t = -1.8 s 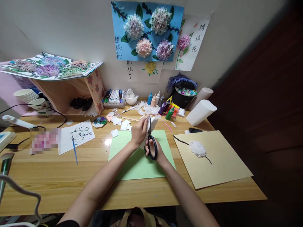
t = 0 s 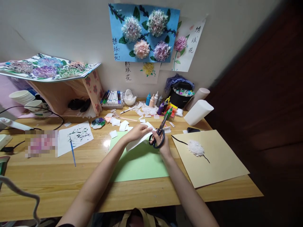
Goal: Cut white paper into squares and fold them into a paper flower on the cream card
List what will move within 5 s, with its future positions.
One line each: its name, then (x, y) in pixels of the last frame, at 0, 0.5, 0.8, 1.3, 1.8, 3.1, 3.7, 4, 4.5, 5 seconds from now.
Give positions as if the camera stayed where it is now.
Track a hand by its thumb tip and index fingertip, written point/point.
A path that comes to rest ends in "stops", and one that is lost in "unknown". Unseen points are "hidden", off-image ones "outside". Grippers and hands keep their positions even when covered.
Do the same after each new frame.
black-handled scissors: (160, 132) (158, 133) (147, 144) (146, 144) (146, 143) (149, 135) (148, 142) (147, 142) stops
white paper strip: (140, 137) (140, 125) (134, 120) (137, 126) (137, 126) (140, 134) (134, 119) (137, 125) stops
left hand: (153, 128)/(150, 135) (141, 126)/(136, 130) (133, 120)/(129, 126) (139, 127)/(131, 131) (138, 126)/(131, 130) (143, 134)/(137, 138) (134, 122)/(127, 126) (138, 125)/(132, 130) (137, 126)/(131, 131) (138, 128)/(131, 131)
right hand: (153, 131)/(154, 134) (160, 130)/(152, 135) (151, 140)/(142, 149) (148, 140)/(141, 149) (147, 140)/(143, 149) (145, 134)/(145, 139) (150, 139)/(144, 147) (147, 140)/(144, 148) (144, 142)/(143, 149) (143, 140)/(143, 146)

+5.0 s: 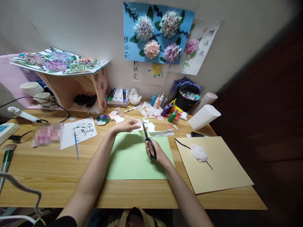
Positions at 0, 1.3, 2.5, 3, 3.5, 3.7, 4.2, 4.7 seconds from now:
black-handled scissors: (148, 143) (149, 143) (148, 143) (156, 138) (182, 132) (168, 136) (154, 144) (168, 136)
white paper strip: (162, 133) (162, 133) (162, 133) (162, 133) (173, 121) (162, 109) (139, 118) (156, 121)
left hand: (142, 128)/(136, 130) (142, 125)/(139, 128) (145, 129)/(139, 131) (138, 121)/(134, 120) (163, 124)/(160, 126) (150, 116)/(147, 121) (141, 116)/(140, 122) (148, 127)/(143, 128)
right hand: (146, 140)/(145, 146) (150, 138)/(141, 147) (148, 140)/(142, 148) (167, 132)/(150, 141) (197, 132)/(174, 133) (178, 134)/(161, 137) (163, 143)/(147, 149) (160, 132)/(160, 132)

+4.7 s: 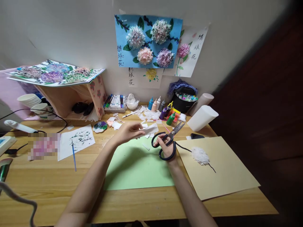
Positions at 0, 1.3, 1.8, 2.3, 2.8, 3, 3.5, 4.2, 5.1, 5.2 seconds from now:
black-handled scissors: (167, 141) (169, 142) (161, 142) (152, 153) (154, 152) (154, 149) (155, 146) (161, 141) (153, 149) (150, 151)
white paper strip: (149, 130) (155, 136) (141, 122) (133, 117) (135, 117) (135, 117) (138, 121) (144, 141) (140, 122) (144, 125)
left hand: (146, 133)/(141, 134) (154, 132)/(156, 140) (146, 122)/(146, 124) (137, 117)/(136, 118) (142, 121)/(140, 121) (140, 121)/(139, 120) (143, 127)/(144, 121) (146, 138)/(145, 140) (138, 123)/(132, 129) (141, 126)/(134, 131)
right hand: (158, 137)/(158, 137) (159, 140)/(160, 141) (158, 138)/(153, 140) (163, 142)/(145, 161) (163, 141)/(147, 158) (163, 140)/(150, 155) (161, 139)/(148, 149) (156, 138)/(153, 141) (152, 144)/(145, 150) (149, 148)/(143, 154)

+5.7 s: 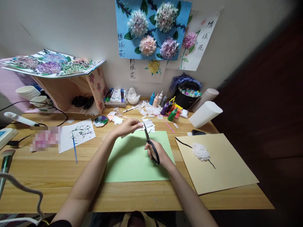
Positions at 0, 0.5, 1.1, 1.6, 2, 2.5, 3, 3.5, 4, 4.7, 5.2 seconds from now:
black-handled scissors: (150, 144) (149, 145) (161, 137) (151, 145) (151, 144) (151, 144) (151, 142) (161, 136) (150, 143) stops
white paper strip: (141, 125) (143, 128) (147, 132) (140, 122) (141, 125) (143, 126) (142, 128) (148, 128) (143, 122) (144, 122) (145, 126)
left hand: (144, 125)/(136, 130) (143, 129)/(135, 132) (147, 134)/(140, 135) (141, 123)/(133, 126) (145, 126)/(137, 129) (145, 129)/(138, 131) (146, 131)/(139, 132) (147, 129)/(141, 130) (148, 124)/(140, 126) (146, 123)/(142, 126) (147, 127)/(142, 130)
right hand: (146, 143)/(146, 149) (145, 144)/(145, 150) (156, 133)/(155, 136) (152, 142)/(146, 150) (149, 143)/(147, 149) (150, 143)/(146, 149) (154, 136)/(145, 146) (159, 131)/(153, 137) (151, 142)/(143, 146) (146, 142)/(145, 147) (145, 143)/(144, 147)

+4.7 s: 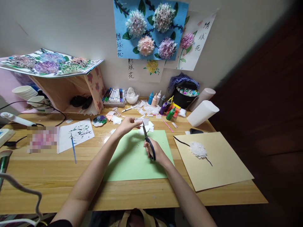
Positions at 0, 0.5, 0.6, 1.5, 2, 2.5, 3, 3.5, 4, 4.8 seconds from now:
black-handled scissors: (148, 141) (147, 141) (147, 141) (177, 133) (178, 133) (160, 129) (157, 129) (160, 128) stops
cream card with paper flower: (212, 160) (212, 160) (212, 160) (212, 160) (212, 160) (212, 160) (212, 160) (212, 160) (205, 156) (152, 171)
left hand: (144, 122)/(141, 125) (146, 126)/(141, 129) (145, 126)/(141, 129) (150, 139)/(151, 134) (161, 158)/(161, 151) (131, 116)/(133, 114) (132, 139)/(136, 139) (133, 142)/(137, 141) (158, 152)/(161, 152) (125, 150)/(121, 151)
right hand: (145, 141)/(143, 146) (144, 142)/(142, 146) (143, 141)/(142, 146) (194, 130)/(170, 134) (193, 129)/(170, 133) (157, 128)/(159, 132) (158, 130)/(162, 128) (177, 135)/(175, 134) (227, 143)/(227, 147) (187, 153)/(185, 152)

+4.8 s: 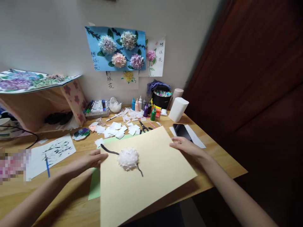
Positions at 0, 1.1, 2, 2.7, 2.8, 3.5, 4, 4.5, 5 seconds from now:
cream card with paper flower: (142, 170) (123, 165) stops
small white paper square: hidden (130, 129) (121, 131) (118, 132) (119, 131) (126, 126) (120, 130) (119, 132) (117, 136)
left hand: (110, 154)/(107, 158) (94, 151)/(93, 152) (119, 129)/(119, 131) (117, 130)/(117, 130) (118, 131)/(119, 131) (114, 131)/(114, 129) (119, 133)/(118, 132) (119, 133)/(119, 133) (117, 129)/(121, 134)
right hand: (171, 143)/(169, 144) (130, 132)/(132, 133) (122, 127)/(125, 129) (121, 132)/(118, 133) (121, 132)/(117, 133) (126, 127)/(126, 126) (121, 130)/(119, 135) (120, 133)/(119, 137) (123, 138)/(123, 140)

